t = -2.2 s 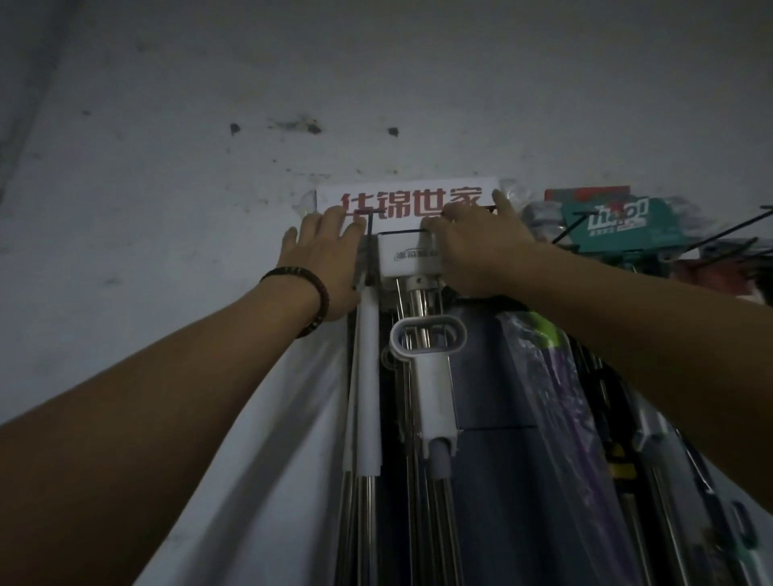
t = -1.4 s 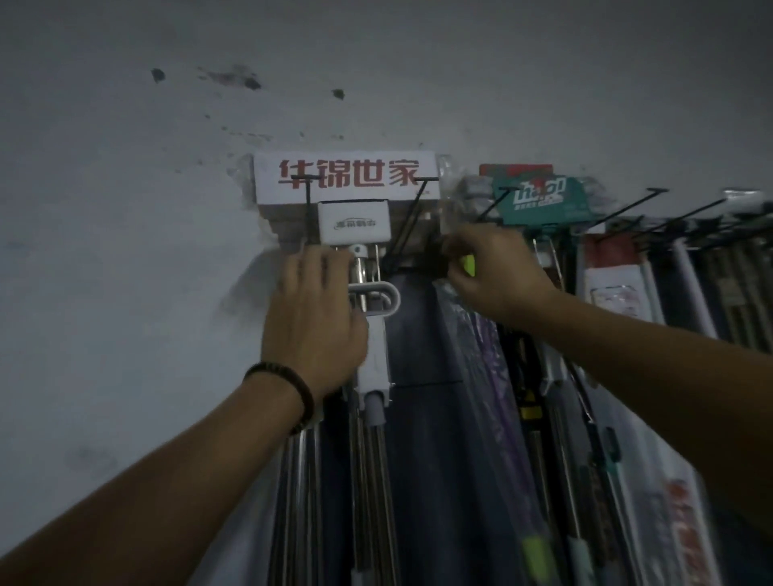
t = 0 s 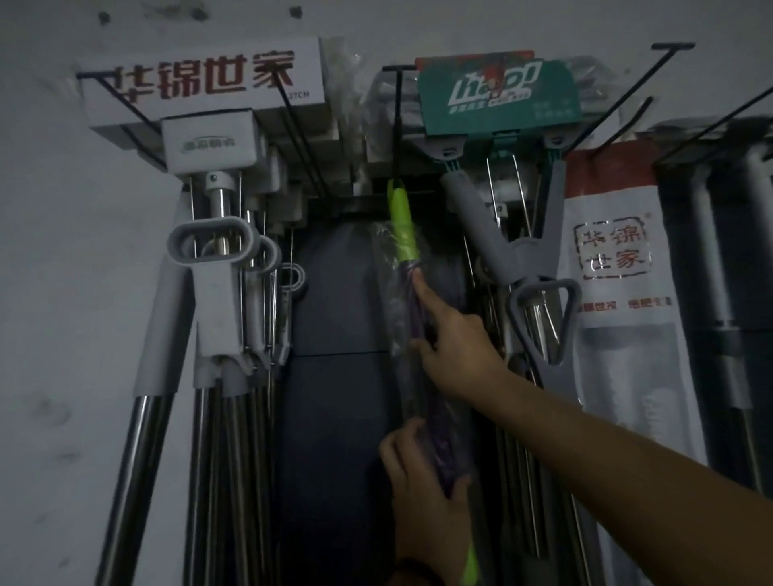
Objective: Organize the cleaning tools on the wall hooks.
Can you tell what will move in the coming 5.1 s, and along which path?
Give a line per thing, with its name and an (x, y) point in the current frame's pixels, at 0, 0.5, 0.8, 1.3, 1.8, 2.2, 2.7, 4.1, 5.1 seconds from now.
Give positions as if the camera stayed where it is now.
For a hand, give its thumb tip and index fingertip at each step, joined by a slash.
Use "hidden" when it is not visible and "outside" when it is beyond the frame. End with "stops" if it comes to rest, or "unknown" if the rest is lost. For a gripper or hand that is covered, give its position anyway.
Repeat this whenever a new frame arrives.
plastic-wrapped purple and lime pole: (432, 393) (439, 422) (439, 416) (432, 401) (435, 405) (433, 397) stops
grey mop with green label: (535, 272) (535, 272) (535, 272) (535, 272) (535, 272) (535, 272) (537, 264) (526, 267) (562, 288)
squeegee in red and white bag: (634, 381) (634, 381) (634, 381) (634, 381) (634, 381) (634, 381) (634, 381) (634, 381) (656, 427)
left hand: (472, 484)/(437, 415) (463, 483)/(446, 418) (458, 467)/(452, 417) (451, 449)/(440, 397) (450, 452)/(444, 428) (428, 414)/(421, 374) (480, 232)/(467, 141) (509, 226)/(488, 154) (669, 360)/(728, 251)
right hand: (415, 339)/(419, 261) (410, 342)/(414, 262) (415, 339)/(414, 264) (414, 337)/(411, 274) (414, 342)/(399, 298) (495, 273)/(495, 245) (546, 191)/(544, 131) (587, 186)/(586, 153) (694, 309)/(662, 292)

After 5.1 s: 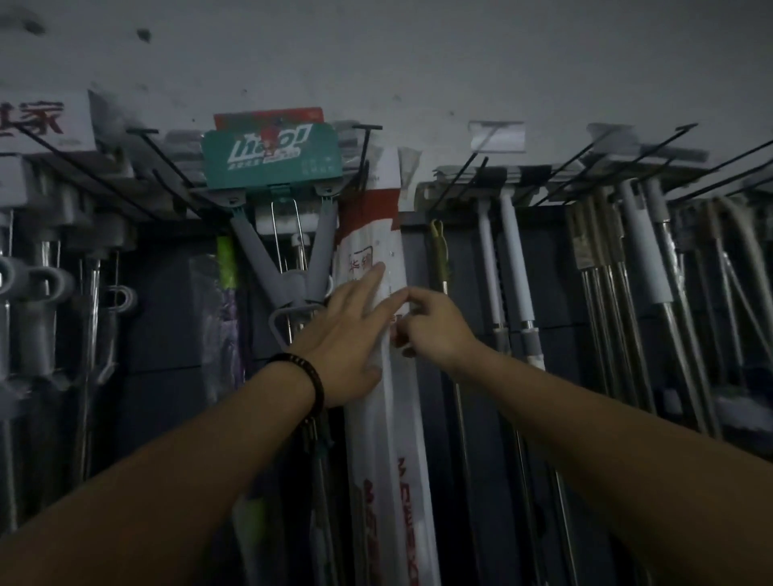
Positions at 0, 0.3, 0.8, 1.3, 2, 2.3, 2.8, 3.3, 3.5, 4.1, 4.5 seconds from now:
squeegee in red and white bag: (377, 417) (367, 381) (362, 377) (368, 369) (353, 372) (355, 373) (388, 367) (379, 369) (374, 371) (354, 370) (354, 371)
squeegee in red and white bag: (408, 417) (408, 417) (404, 366) (394, 364) (387, 366) (387, 368) (393, 367) (399, 367) stops
left hand: (378, 366)/(406, 284) (374, 317)/(390, 288) (367, 300)/(372, 279) (372, 301)/(378, 288) (360, 302)/(368, 289) (363, 301)/(371, 288) (390, 310)/(417, 247) (389, 305)/(377, 239) (386, 310)/(372, 243) (382, 312)/(368, 253) (384, 295)/(367, 256)
right hand: (409, 325)/(387, 313) (408, 279)/(412, 271) (376, 249)/(377, 251) (370, 252)/(376, 260) (370, 260)/(377, 261) (370, 265)/(374, 272) (420, 211)/(404, 243) (387, 240)/(395, 252) (379, 247)/(386, 256) (372, 260)/(379, 266) (374, 259)/(382, 266)

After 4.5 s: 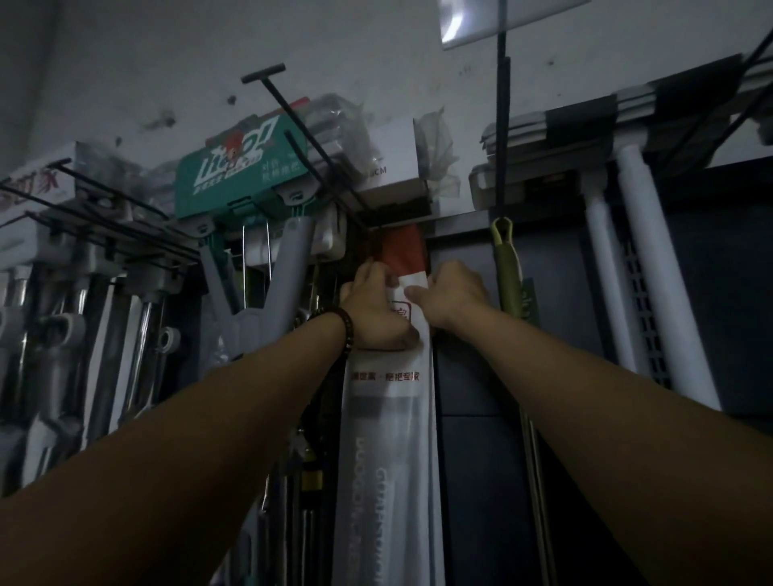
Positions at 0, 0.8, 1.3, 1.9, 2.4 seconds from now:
squeegee in red and white bag: (386, 447) (397, 477) stops
white-handled floor squeegee: (700, 405) (700, 405) (724, 437) (696, 431) (691, 425)
left hand: (414, 339)/(394, 282) (454, 377)/(450, 302) (621, 259)/(588, 117) (598, 234)/(577, 110) (598, 237)/(570, 125)
right hand: (407, 286)/(423, 295) (512, 261)/(523, 261) (673, 175)/(677, 63) (632, 210)/(649, 87) (622, 216)/(633, 107)

